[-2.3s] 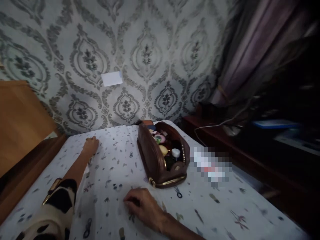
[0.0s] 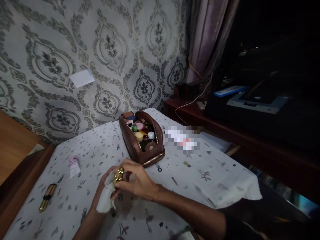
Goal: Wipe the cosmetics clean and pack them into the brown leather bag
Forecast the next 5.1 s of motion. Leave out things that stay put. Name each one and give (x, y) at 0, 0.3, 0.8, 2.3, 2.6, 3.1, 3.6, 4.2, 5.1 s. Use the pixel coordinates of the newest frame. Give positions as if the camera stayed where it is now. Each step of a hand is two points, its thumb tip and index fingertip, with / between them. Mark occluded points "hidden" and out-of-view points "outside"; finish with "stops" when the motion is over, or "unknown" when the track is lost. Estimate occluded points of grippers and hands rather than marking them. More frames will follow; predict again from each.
shiny gold cosmetic tube: (118, 175) (162, 132) (157, 130) hidden hidden (154, 137) hidden hidden hidden
white wipe: (106, 195) (143, 182) (153, 174) hidden hidden hidden (120, 197) (98, 224) (81, 168)
left hand: (121, 172)/(122, 172) (145, 160)/(144, 148) (153, 164)/(156, 154) (138, 169)/(146, 149) (137, 165)/(144, 148) (138, 170)/(141, 155) (117, 194)/(121, 180) (97, 203)/(103, 193) (81, 160)/(74, 155)
right hand: (114, 184)/(116, 178) (156, 137)/(158, 127) (155, 134)/(156, 129) (155, 137)/(153, 138) (154, 138)/(153, 138) (156, 139)/(151, 134) (154, 140)/(154, 135) (149, 137)/(154, 138) (94, 195)/(101, 202)

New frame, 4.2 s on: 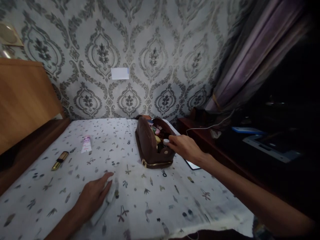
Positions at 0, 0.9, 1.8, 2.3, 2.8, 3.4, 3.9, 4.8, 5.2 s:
pink and white cream tube: (86, 144) hidden (114, 173) (124, 158) (121, 160) (133, 171) (157, 137) (154, 125) (155, 125)
white wipe: (107, 197) (92, 148) (105, 166) (122, 180) (122, 176) (125, 183) (113, 164) (125, 172) (125, 172)
left hand: (110, 180)/(115, 175) (95, 141)/(90, 134) (113, 154)/(113, 147) (125, 166)/(125, 161) (120, 162)/(122, 165) (127, 179)/(126, 173) (112, 159)/(111, 161) (122, 165)/(118, 161) (123, 165)/(121, 160)
right hand: (169, 143)/(172, 145) (113, 172)/(116, 180) (109, 181)/(110, 177) (122, 164)/(116, 167) (120, 181)/(121, 172) (136, 179)/(135, 168) (168, 144)/(166, 139) (159, 130)/(159, 128) (160, 127)/(158, 126)

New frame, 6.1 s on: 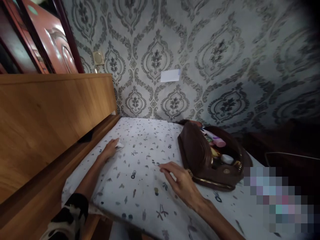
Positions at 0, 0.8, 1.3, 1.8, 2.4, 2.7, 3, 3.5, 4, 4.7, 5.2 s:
black and gold cosmetic bottle: (124, 152) (150, 169) (157, 166) (161, 171) (161, 160) (161, 161) (159, 167) (187, 163) (219, 145) stops
white wipe: (119, 145) (148, 153) (154, 158) (161, 164) (159, 166) (163, 167) (160, 166) (156, 163) (159, 164) (160, 162) (171, 160)
left hand: (118, 146)/(121, 140) (150, 146)/(148, 148) unknown
right hand: (164, 169)/(157, 168) (150, 170)/(149, 169) (159, 167)/(162, 167) (162, 172)/(162, 170) (163, 165)/(163, 163) (162, 168)/(161, 163) (157, 173)/(157, 166) (193, 161)/(191, 162) (221, 139)/(221, 143) (268, 154)/(256, 151) (246, 157)/(246, 147)

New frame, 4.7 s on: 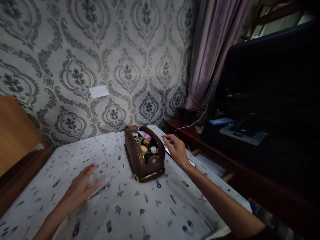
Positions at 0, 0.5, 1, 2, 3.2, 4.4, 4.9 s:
white wipe: (101, 188) (109, 179) stops
right hand: (164, 139)/(161, 138) (158, 144)/(157, 137) (158, 145)/(158, 136) (160, 143)/(155, 136) (147, 138)/(147, 128) (146, 143)/(146, 130) (146, 143)/(147, 131)

